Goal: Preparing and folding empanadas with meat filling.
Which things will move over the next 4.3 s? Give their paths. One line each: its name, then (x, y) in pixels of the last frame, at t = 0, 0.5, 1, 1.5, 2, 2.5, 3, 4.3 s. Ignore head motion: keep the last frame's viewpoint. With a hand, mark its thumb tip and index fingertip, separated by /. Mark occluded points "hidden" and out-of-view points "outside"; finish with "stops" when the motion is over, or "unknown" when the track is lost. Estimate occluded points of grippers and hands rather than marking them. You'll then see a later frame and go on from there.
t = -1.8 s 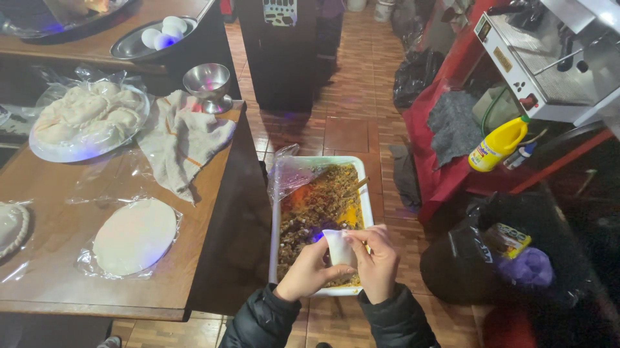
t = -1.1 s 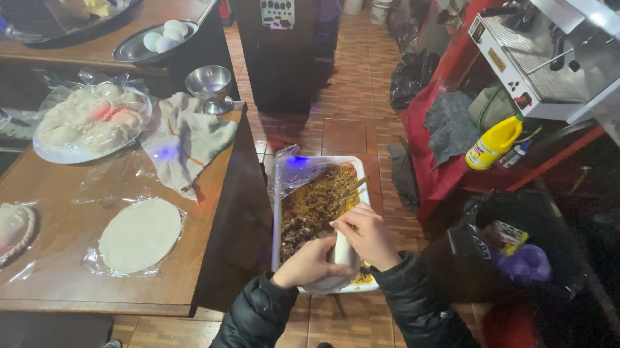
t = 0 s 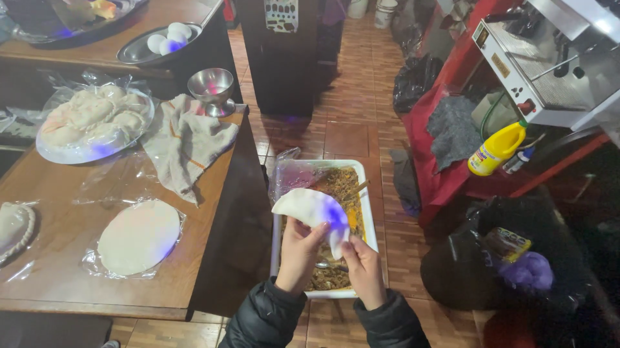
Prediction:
half-moon empanada: (314, 210) (313, 210) (312, 210) (312, 210) (314, 213) (318, 215) (318, 219) (321, 225)
left hand: (325, 225)/(312, 203) (321, 222)/(311, 204) (322, 226)/(310, 207) (321, 226)/(310, 207) (324, 231)/(310, 204) (333, 239)/(317, 206) (334, 238)/(319, 211) (339, 245)/(323, 216)
right hand: (347, 241)/(343, 246) (334, 254)/(331, 244) (339, 251)/(330, 254) (338, 256)/(331, 258) (342, 246)/(333, 247) (343, 250)/(337, 251) (339, 258)/(338, 258) (343, 256)/(343, 258)

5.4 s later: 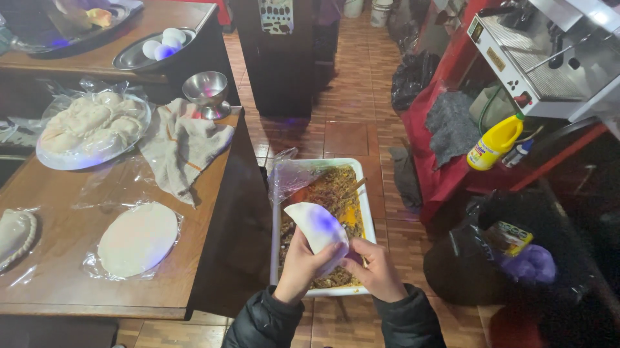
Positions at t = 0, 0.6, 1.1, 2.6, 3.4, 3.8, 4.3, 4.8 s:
half-moon empanada: (321, 230) (321, 231) (322, 233) (327, 242) (328, 245) (328, 249) (328, 254) (330, 258)
left hand: (336, 244)/(322, 220) (337, 244)/(324, 221) (335, 243)/(325, 222) (339, 247)/(333, 228) (340, 246)/(337, 235) (340, 246)/(337, 237) (340, 247)/(340, 243) (343, 248)/(343, 245)

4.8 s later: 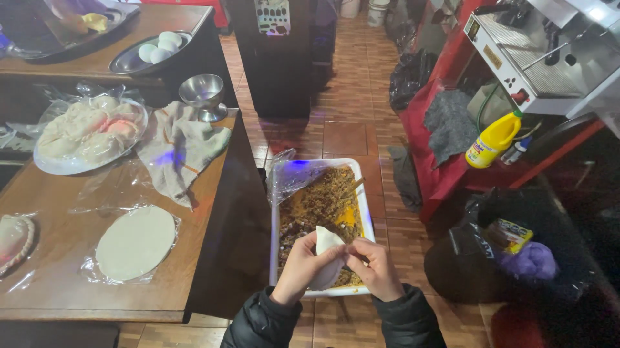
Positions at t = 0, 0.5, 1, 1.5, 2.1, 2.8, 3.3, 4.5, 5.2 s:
half-moon empanada: (327, 258) (327, 261) (328, 264) (328, 266) stops
right hand: (345, 256)/(347, 259) (342, 259)/(343, 260) (341, 258)/(344, 257) (342, 260)/(346, 258) (346, 258)/(349, 259) (347, 255)/(351, 260) (348, 256)/(354, 257) (347, 255)/(352, 258) (348, 250)/(342, 241)

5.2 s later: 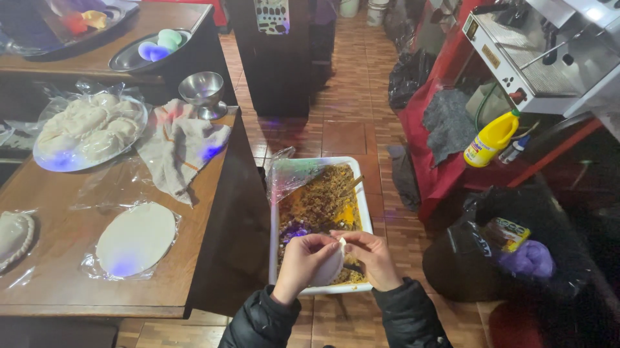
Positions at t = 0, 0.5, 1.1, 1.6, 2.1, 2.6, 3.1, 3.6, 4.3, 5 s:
half-moon empanada: (327, 268) (327, 269) (328, 259) (328, 267) (305, 257) (171, 254) (109, 218) (100, 192) (59, 248) (47, 252)
clear plastic sheet: (113, 186) (113, 186) (113, 186) (113, 186) (113, 186) (113, 186) (113, 186) (78, 206) (30, 254) (28, 248)
left hand: (335, 246)/(337, 246) (335, 244)/(338, 246) (332, 234)/(334, 235) (335, 233)/(336, 233) (280, 267)/(289, 250) (145, 274)/(162, 253) (82, 213)/(102, 203) (77, 227)/(92, 214) (41, 279)/(28, 250) (15, 268)/outside
right hand: (346, 248)/(340, 239) (346, 244)/(341, 239) (335, 264)/(330, 236) (335, 263)/(327, 245) (330, 236)/(309, 225) (212, 226)/(196, 223) (146, 201)/(139, 191) (138, 170)/(131, 170) (75, 225)/(73, 232) (74, 219)/(44, 203)

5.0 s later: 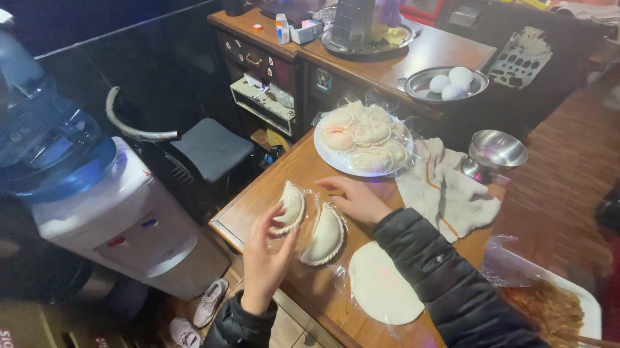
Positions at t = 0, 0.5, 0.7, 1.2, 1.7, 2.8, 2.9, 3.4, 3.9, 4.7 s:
half-moon empanada: (325, 237) (322, 237) (317, 231) (320, 227) (310, 225) (311, 220) stops
round dough disc: (385, 283) (385, 283) (385, 283) (385, 283) (385, 283) (385, 279) (391, 278) (425, 269) (461, 280) (491, 294)
clear plastic sheet: (314, 224) (307, 224) (308, 212) (304, 214) (288, 209) stops
clear plastic sheet: (378, 286) (378, 286) (378, 286) (378, 286) (378, 286) (378, 286) (383, 280) (397, 266) (354, 246) (352, 278)
left hand: (298, 235)/(293, 208) (286, 228)/(285, 223) (281, 211)/(277, 207) (281, 218)/(277, 216) (265, 220)/(260, 221) (381, 239)/(382, 224) (390, 237)/(387, 237) (394, 237)/(397, 233) (312, 226)/(313, 223) (318, 258)/(322, 238)
right hand: (330, 206)/(317, 181) (332, 203)/(333, 201) (338, 201)/(341, 203) (323, 195)/(320, 194) (299, 187)/(298, 184) (396, 254)/(406, 249) (400, 257)/(409, 251) (435, 260)/(418, 247) (490, 272)/(470, 258) (518, 276)/(493, 264)

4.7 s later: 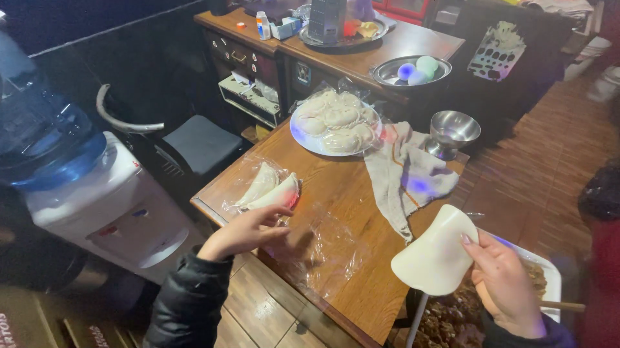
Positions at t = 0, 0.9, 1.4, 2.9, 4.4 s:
round dough disc: (436, 253) (433, 257) (488, 285) (408, 183) (405, 179)
clear plastic sheet: (320, 249) (310, 229) (311, 218) stops
left hand: (288, 232)/(293, 215) (293, 209)/(297, 194) (337, 183)/(320, 158) (381, 165)/(412, 163) (374, 165)/(402, 158)
right hand: (466, 240)/(446, 231) (459, 244)/(440, 231) (505, 270)/(485, 249) (424, 157)/(434, 127) (430, 183)/(431, 140)

